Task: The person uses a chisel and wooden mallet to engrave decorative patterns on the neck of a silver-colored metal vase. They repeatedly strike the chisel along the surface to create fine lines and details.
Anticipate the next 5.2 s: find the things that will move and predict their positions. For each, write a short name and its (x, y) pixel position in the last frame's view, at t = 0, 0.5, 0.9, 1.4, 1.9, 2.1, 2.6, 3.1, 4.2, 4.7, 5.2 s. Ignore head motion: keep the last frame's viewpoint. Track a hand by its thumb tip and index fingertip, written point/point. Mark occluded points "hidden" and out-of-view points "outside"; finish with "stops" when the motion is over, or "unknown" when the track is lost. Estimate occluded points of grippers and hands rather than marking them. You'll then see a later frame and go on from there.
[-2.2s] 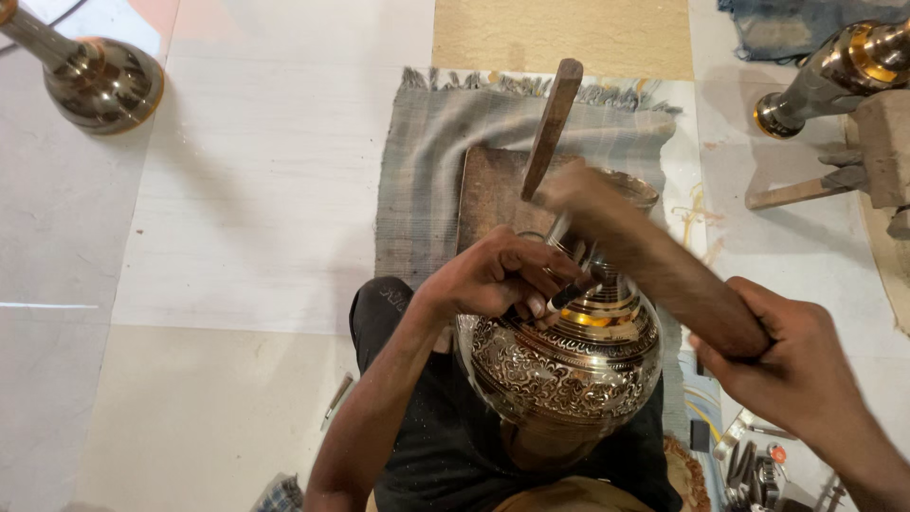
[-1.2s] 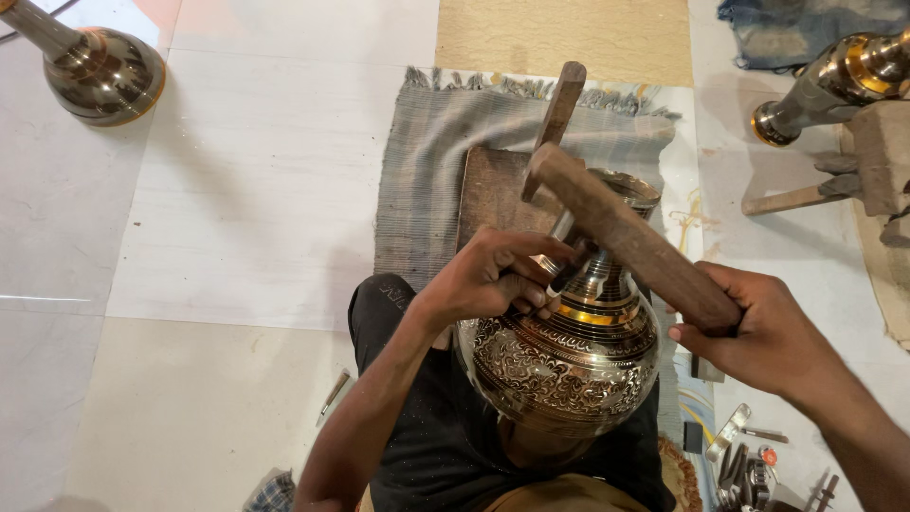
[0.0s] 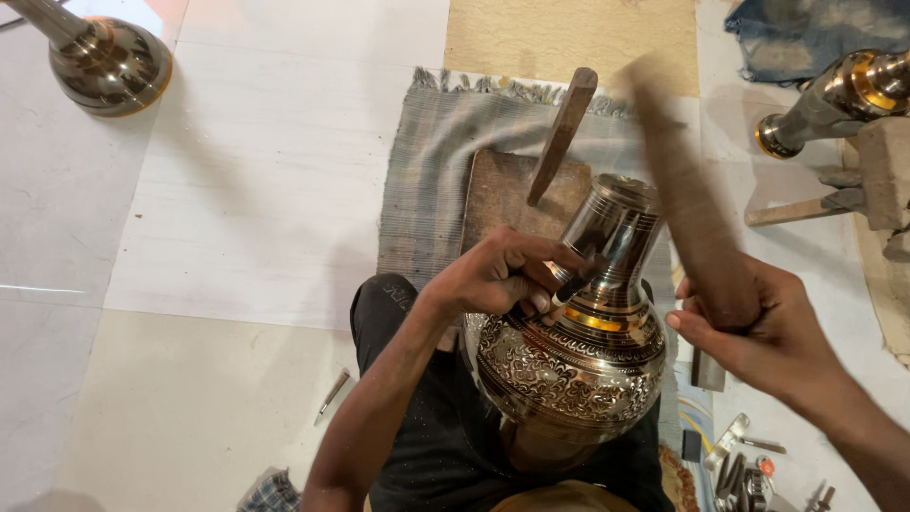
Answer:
wooden mallet stick: (692, 203) (648, 257) (682, 253) (761, 188) (691, 224) (696, 248) (737, 183) (648, 236) (715, 273) (713, 274) (705, 280)
left hand: (515, 292)/(582, 263) (518, 291)/(583, 275) (531, 299)/(584, 281) (532, 286)/(590, 262) (548, 284)/(571, 247) (546, 305)/(568, 256) (525, 296)/(577, 261) (527, 294)/(583, 266) (523, 295)/(585, 274) (540, 295)/(587, 266) (538, 301)/(588, 267)
right hand: (679, 317)/(685, 292) (690, 338)/(705, 315) (684, 336)/(700, 316) (693, 314)/(711, 293) (680, 338)/(694, 310) (668, 352)/(670, 316) (687, 317)/(700, 303) (687, 324)/(704, 299) (713, 342)/(724, 311) (732, 352)/(745, 327) (717, 346)/(722, 316)

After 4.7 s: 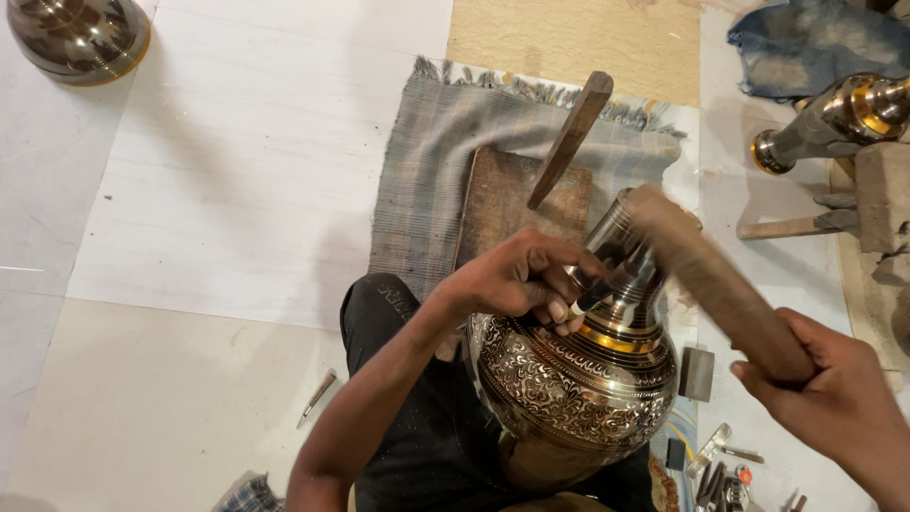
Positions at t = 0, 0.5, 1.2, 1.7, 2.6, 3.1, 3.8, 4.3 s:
wooden mallet stick: (719, 289) (711, 294) (802, 206) (667, 269) (781, 263) (733, 306) (759, 296) (715, 272)
black-handled chisel: (590, 297) (587, 297) (575, 288) (574, 293) (573, 301) (578, 305) (586, 295) (570, 289)
left hand: (551, 302)/(604, 277) (549, 308)/(604, 277) (528, 296)/(584, 264) (530, 300)/(588, 278) (517, 303)/(592, 282) (545, 307)/(592, 288) (549, 312)/(600, 277) (528, 291)/(578, 265)
right hand: (733, 367)/(747, 343) (719, 360)/(726, 331) (715, 334)/(729, 320) (726, 352)/(731, 316) (739, 359)/(755, 346) (770, 379)/(777, 357) (735, 362)/(747, 343) (711, 374)/(728, 354)

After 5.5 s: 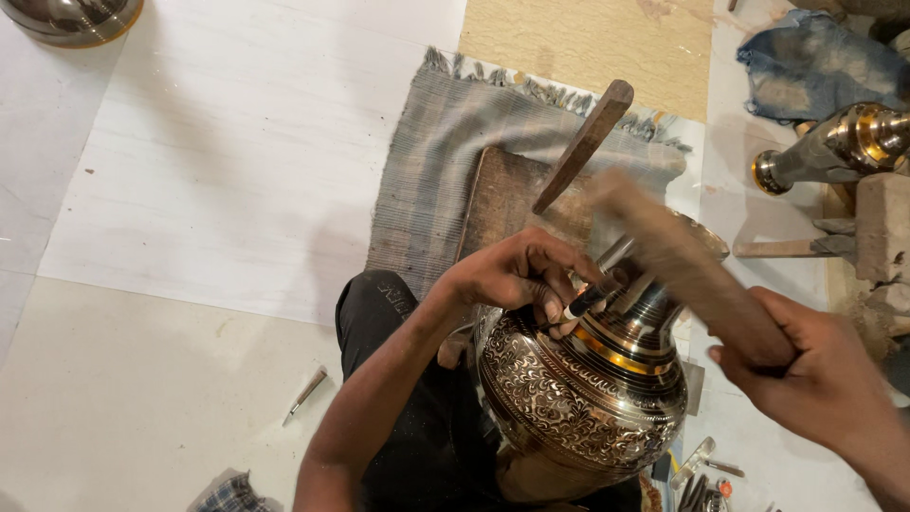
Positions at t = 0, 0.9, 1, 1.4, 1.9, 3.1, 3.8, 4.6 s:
wooden mallet stick: (692, 272) (686, 291) (766, 268) (776, 241) (723, 270) (651, 339) (647, 349) (699, 337)
black-handled chisel: (583, 303) (589, 306) (590, 307) (600, 300) (599, 305) (643, 271) (634, 301) (640, 306)
engraved silver metal vase: (594, 364) (594, 364) (592, 364) (594, 360) (597, 363) (599, 317) (590, 321) (589, 324)
left hand: (558, 316)/(599, 288) (559, 305)/(601, 286) (558, 309)/(603, 288) (566, 310)/(612, 275) (563, 314)/(613, 285) (606, 297)/(643, 257) (591, 319)/(638, 282) (589, 321)/(647, 293)
right hand: (718, 359)/(725, 329) (741, 384)/(742, 356) (707, 354)/(718, 343) (721, 349)/(739, 332) (725, 346)/(737, 322) (630, 395)/(661, 353) (647, 413)/(673, 357) (688, 398)/(712, 340)

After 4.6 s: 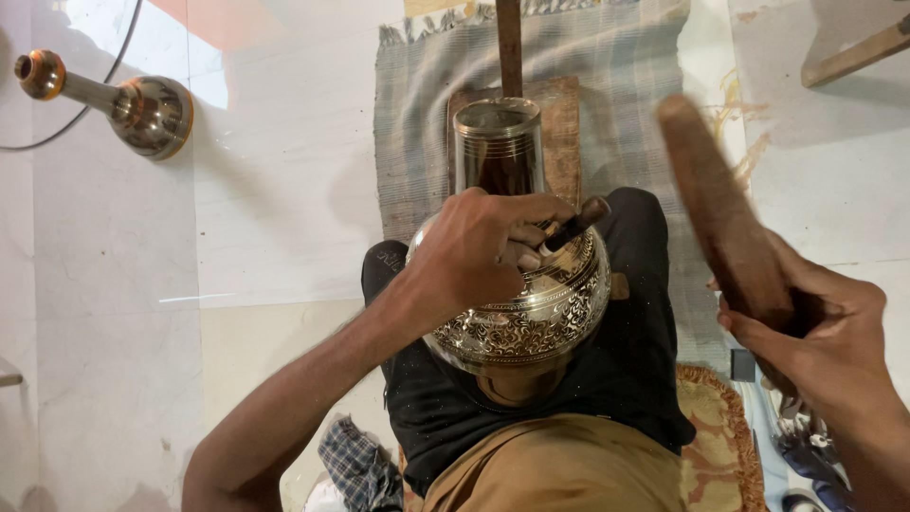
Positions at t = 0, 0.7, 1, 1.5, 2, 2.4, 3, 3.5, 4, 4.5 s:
wooden mallet stick: (729, 235) (692, 254) (715, 242) (749, 230) (761, 216) (766, 215) (715, 228) (704, 244) (718, 241) (776, 214)
black-handled chisel: (569, 230) (563, 233) (561, 232) (560, 231) (558, 227) (556, 225) (556, 232) (551, 236) (550, 229) (553, 223)
left hand: (513, 263)/(570, 214) (509, 268)/(564, 211) (504, 264)/(560, 208) (501, 263)/(555, 210) (497, 261)/(551, 210) (501, 263)/(548, 205) (498, 258)/(550, 213) (489, 254)/(548, 214) (495, 252)/(543, 212) (493, 251)/(537, 213)
right hand: (734, 318)/(749, 234) (728, 335)/(723, 262) (729, 315)/(748, 250) (730, 311)/(759, 232) (721, 309)/(739, 250) (713, 306)/(744, 227) (705, 315)/(726, 239) (704, 318)/(720, 253) (711, 315)/(739, 253) (712, 303)/(745, 244)

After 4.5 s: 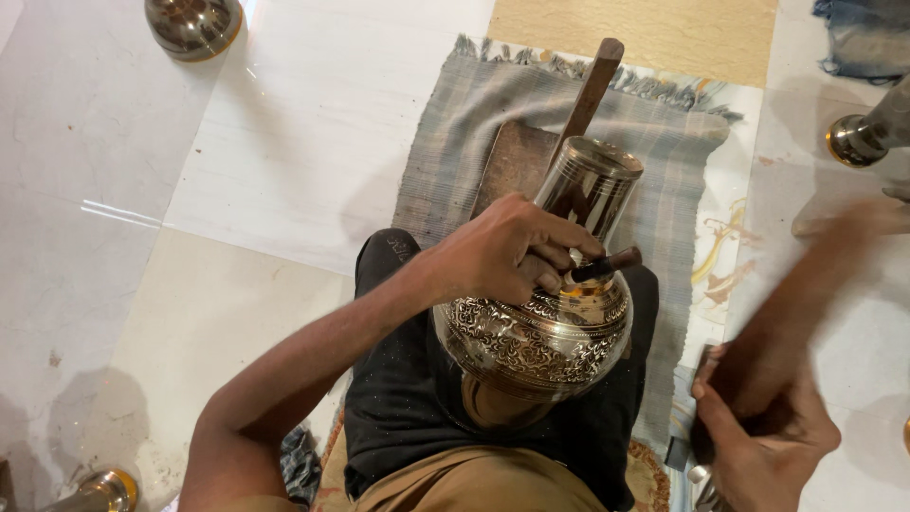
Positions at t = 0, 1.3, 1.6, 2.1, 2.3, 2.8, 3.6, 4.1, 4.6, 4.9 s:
wooden mallet stick: (786, 324) (721, 326) (801, 328) (757, 316) (812, 316) (797, 330) (775, 336) (769, 339) (804, 354) (890, 338)
left hand: (529, 274)/(583, 253) (544, 269)/(593, 258) (548, 271)/(596, 249) (545, 269)/(595, 251) (535, 261)/(597, 250) (551, 271)/(598, 253) (541, 269)/(594, 245) (535, 268)/(589, 249) stops
right hand: (708, 383)/(752, 341) (702, 398)/(748, 337) (706, 395)/(749, 345) (724, 393)/(780, 330) (723, 383)/(776, 327) (737, 399)/(768, 337) (775, 400)/(820, 357) (785, 407)/(819, 342) (785, 413)/(825, 352) (792, 413)/(831, 351)

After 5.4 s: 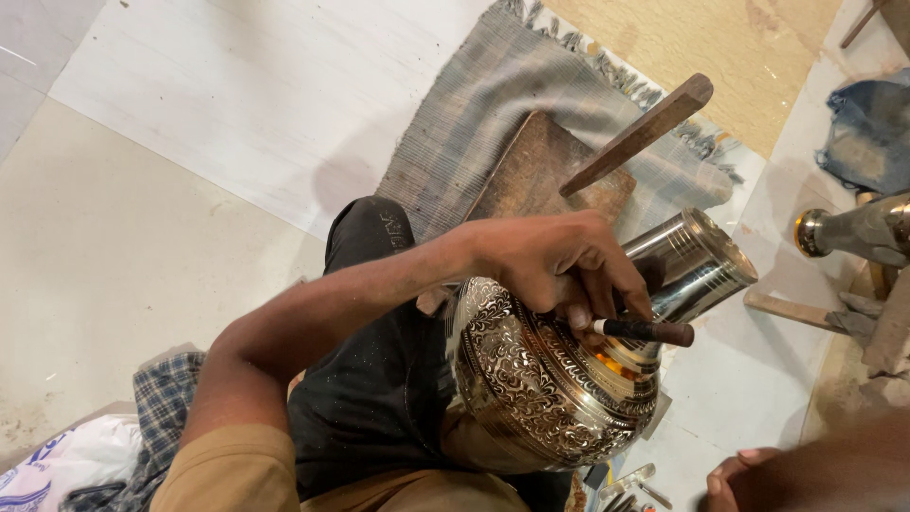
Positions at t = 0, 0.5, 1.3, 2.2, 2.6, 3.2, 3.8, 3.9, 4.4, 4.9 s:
wooden mallet stick: (839, 472) (740, 418) (755, 422) (733, 431) (732, 426) (801, 427) (842, 474) (773, 421) (780, 414) (797, 430)
black-handled chisel: (636, 330) (635, 328) (634, 329) (631, 290) (629, 319) (627, 312) (629, 309) (628, 304) stops
left hand: (566, 307)/(652, 316) (569, 309)/(652, 322) (562, 308)/(647, 323) (597, 315)/(652, 287) (581, 322)/(657, 322) (577, 309)/(655, 314) (576, 313)/(648, 312) (577, 314)/(648, 310) (579, 313)/(651, 307) (574, 316)/(644, 310)
right hand: (706, 464)/(753, 425) (711, 465)/(759, 425) (721, 466)/(767, 424) (664, 478)/(713, 426) (670, 471)/(737, 423) (757, 464)/(767, 437) (754, 455)/(767, 429) stops

